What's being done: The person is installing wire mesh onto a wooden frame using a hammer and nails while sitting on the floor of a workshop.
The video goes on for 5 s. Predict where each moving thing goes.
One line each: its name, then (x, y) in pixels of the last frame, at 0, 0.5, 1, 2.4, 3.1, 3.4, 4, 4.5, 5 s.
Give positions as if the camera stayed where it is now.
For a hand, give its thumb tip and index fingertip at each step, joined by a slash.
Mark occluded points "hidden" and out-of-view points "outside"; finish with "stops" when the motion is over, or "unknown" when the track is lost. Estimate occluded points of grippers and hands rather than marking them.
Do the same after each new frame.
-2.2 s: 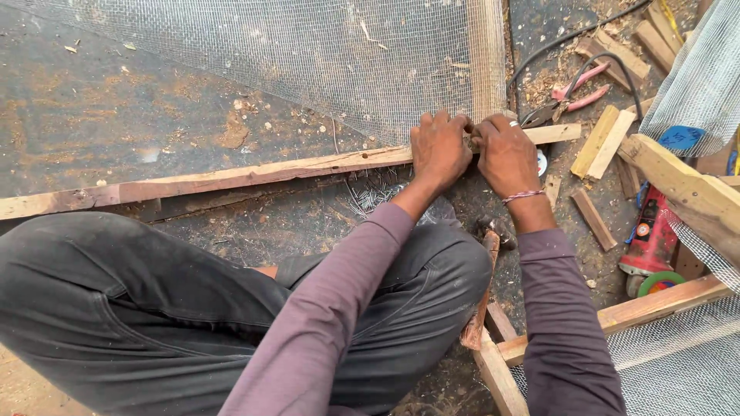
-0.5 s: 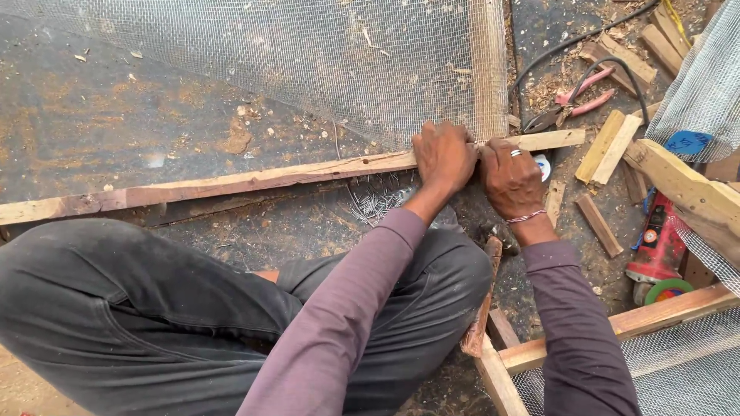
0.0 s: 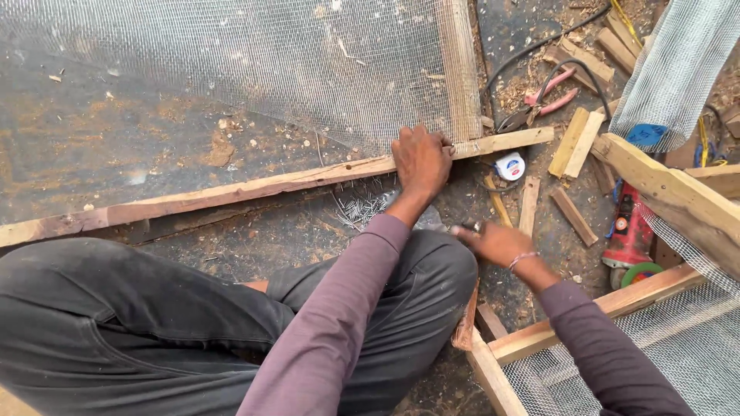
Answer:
hammer with wooden handle: (474, 275) (531, 260) (489, 168) (489, 176) (516, 169) (479, 177) (506, 156) (485, 180) (489, 183)
fine wire mesh sheet: (312, 64) (310, 57) (308, 56) (313, 54) (309, 52) (308, 42) stops
left hand: (452, 150)/(446, 149) (449, 148)/(447, 147) (450, 149)/(447, 148) (433, 151)/(436, 127) (430, 156)/(432, 128) (432, 154)/(436, 128) (435, 158)/(436, 128) (437, 155)/(440, 127) (433, 152)/(439, 130)
right hand: (461, 228)/(483, 242) (506, 225)/(503, 216) (490, 213)/(493, 203) (483, 210)/(487, 196) (507, 213)/(511, 193) (482, 215)/(484, 202) (508, 201)/(515, 188) (495, 220)/(500, 225) (490, 216)/(489, 208)

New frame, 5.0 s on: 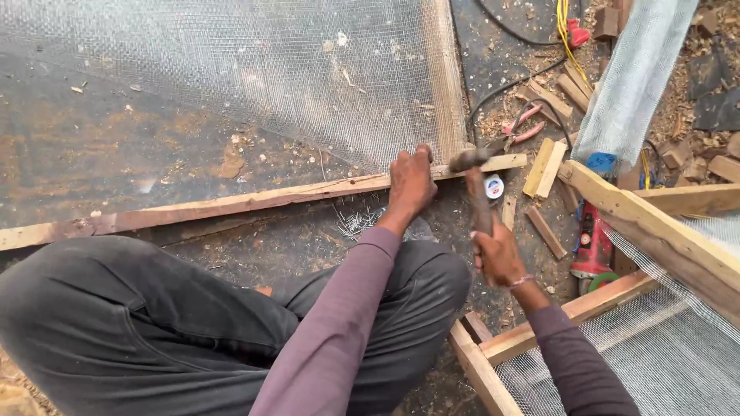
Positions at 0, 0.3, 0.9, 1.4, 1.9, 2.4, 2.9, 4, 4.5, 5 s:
hammer with wooden handle: (480, 201) (481, 210) (433, 233) stops
fine wire mesh sheet: (310, 72) (313, 74) (339, 94) (326, 87) (326, 75) (222, 2) outside (261, 43) (268, 35) (279, 46)
left hand: (422, 174)/(428, 154) (424, 172)/(425, 151) (367, 171)/(372, 163) (365, 167)/(361, 164) (365, 164)/(356, 165) (330, 149)/(330, 142) (350, 171)/(340, 167) (362, 182)/(346, 185) (372, 169)/(374, 156) (368, 168)/(370, 161)
right hand: (476, 234)/(474, 227) (476, 241)/(478, 235) (472, 251)/(482, 238) (365, 214)/(366, 214) (358, 213)/(362, 211) (336, 201)/(323, 187) (345, 205)/(346, 204) (361, 235)/(369, 235) (381, 229)/(383, 233) (413, 189)/(410, 184)

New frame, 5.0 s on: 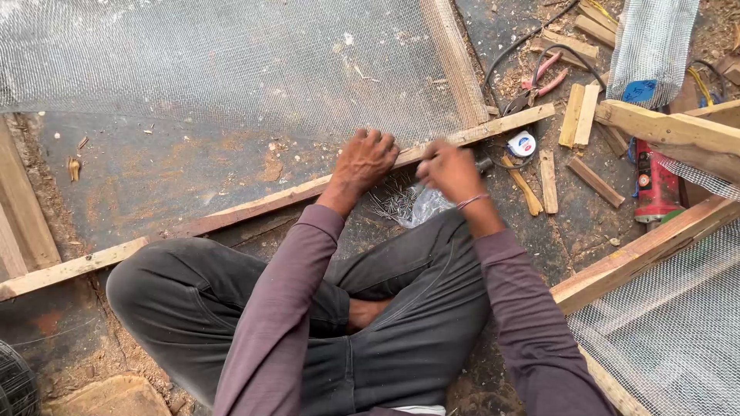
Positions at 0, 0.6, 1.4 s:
fine wire mesh sheet: (289, 64) (300, 79) (299, 90)
left hand: (384, 154)/(385, 148) (392, 171)/(380, 173) (397, 169)/(386, 173)
right hand: (425, 162)/(422, 159) (443, 144)/(445, 141) (466, 128)/(470, 124)

